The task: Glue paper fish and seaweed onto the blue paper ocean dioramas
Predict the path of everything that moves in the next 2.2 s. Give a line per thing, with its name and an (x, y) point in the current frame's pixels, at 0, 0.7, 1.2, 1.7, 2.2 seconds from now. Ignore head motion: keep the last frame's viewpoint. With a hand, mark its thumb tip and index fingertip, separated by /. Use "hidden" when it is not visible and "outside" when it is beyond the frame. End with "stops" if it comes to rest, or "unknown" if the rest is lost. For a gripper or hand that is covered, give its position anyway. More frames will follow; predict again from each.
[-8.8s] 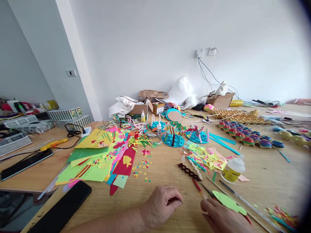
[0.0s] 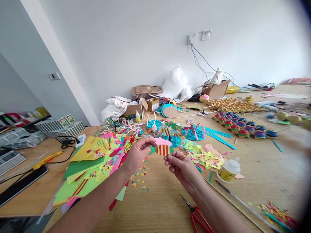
pink paper fish with green stripes: (162, 142) (159, 147) (156, 150) (155, 152) (144, 159)
green paper fish with red and yellow stripes: (162, 150) (159, 156) (167, 153) (171, 150) (167, 159)
left hand: (152, 149)/(156, 142) (153, 149)/(160, 147) (152, 152)/(154, 153) (152, 153)/(155, 148) (140, 156)/(141, 156)
right hand: (168, 156)/(169, 156) (165, 158)/(165, 160) (173, 154)/(175, 158) (176, 154)/(176, 154) (174, 159)/(172, 154)

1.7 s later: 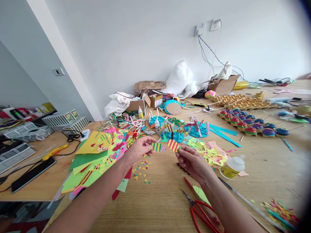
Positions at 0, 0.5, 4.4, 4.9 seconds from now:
pink paper fish with green stripes: (157, 148) (145, 153) hidden hidden
green paper fish with red and yellow stripes: (173, 146) (168, 154) hidden hidden
orange paper fish: hidden hidden (147, 113) (144, 121)
left hand: (154, 148)/(156, 143) (142, 151)/(142, 150) (142, 108)/(144, 109) unknown

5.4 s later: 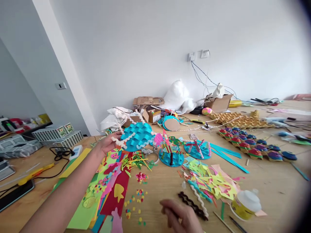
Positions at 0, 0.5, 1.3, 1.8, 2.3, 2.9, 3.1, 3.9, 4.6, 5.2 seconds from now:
blue woven paper diorama with white wavy stalks: (137, 137) (148, 181) (168, 217) (173, 227) (173, 232) outside outside outside stops
orange paper fish: (135, 155) (121, 190) outside outside outside outside outside stops
left hand: (123, 137)/(123, 133) (127, 170)/(129, 164) (145, 212)/(145, 202) (152, 221)/(150, 208) (153, 227)/(149, 207) (143, 228)/(151, 217) (144, 226)/(150, 226) (184, 213)/(187, 205) (182, 208)/(182, 209) (189, 209)/(187, 208)
right hand: (163, 208)/(158, 207) (189, 210)/(181, 186) (200, 201)/(195, 194) (195, 212)/(188, 207) unknown

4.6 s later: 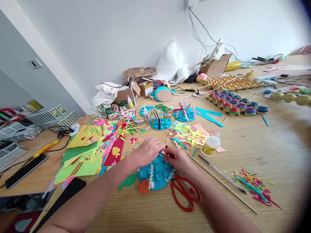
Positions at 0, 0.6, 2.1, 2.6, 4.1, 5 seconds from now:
left hand: (162, 152)/(161, 153) (166, 152)/(165, 152) (164, 152)/(168, 155) (164, 151)/(168, 150) stops

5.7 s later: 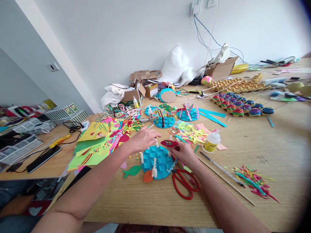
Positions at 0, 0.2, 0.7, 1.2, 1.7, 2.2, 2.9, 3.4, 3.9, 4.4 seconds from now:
orange paper fish: (148, 176) (148, 176) (148, 176) (148, 177) hidden hidden (144, 182) (143, 182) (141, 183) (140, 182)
left hand: (157, 140)/(161, 138) (152, 139)/(155, 138) (132, 146)/(135, 144) (148, 187)/(150, 175) (141, 171)/(147, 170) (137, 182)/(141, 179) (141, 185)/(139, 188) (142, 178)/(146, 180) (138, 180)/(142, 181) (136, 180)/(139, 187)
right hand: (168, 147)/(166, 146) (169, 147)/(167, 146) (176, 140)/(174, 134) unknown

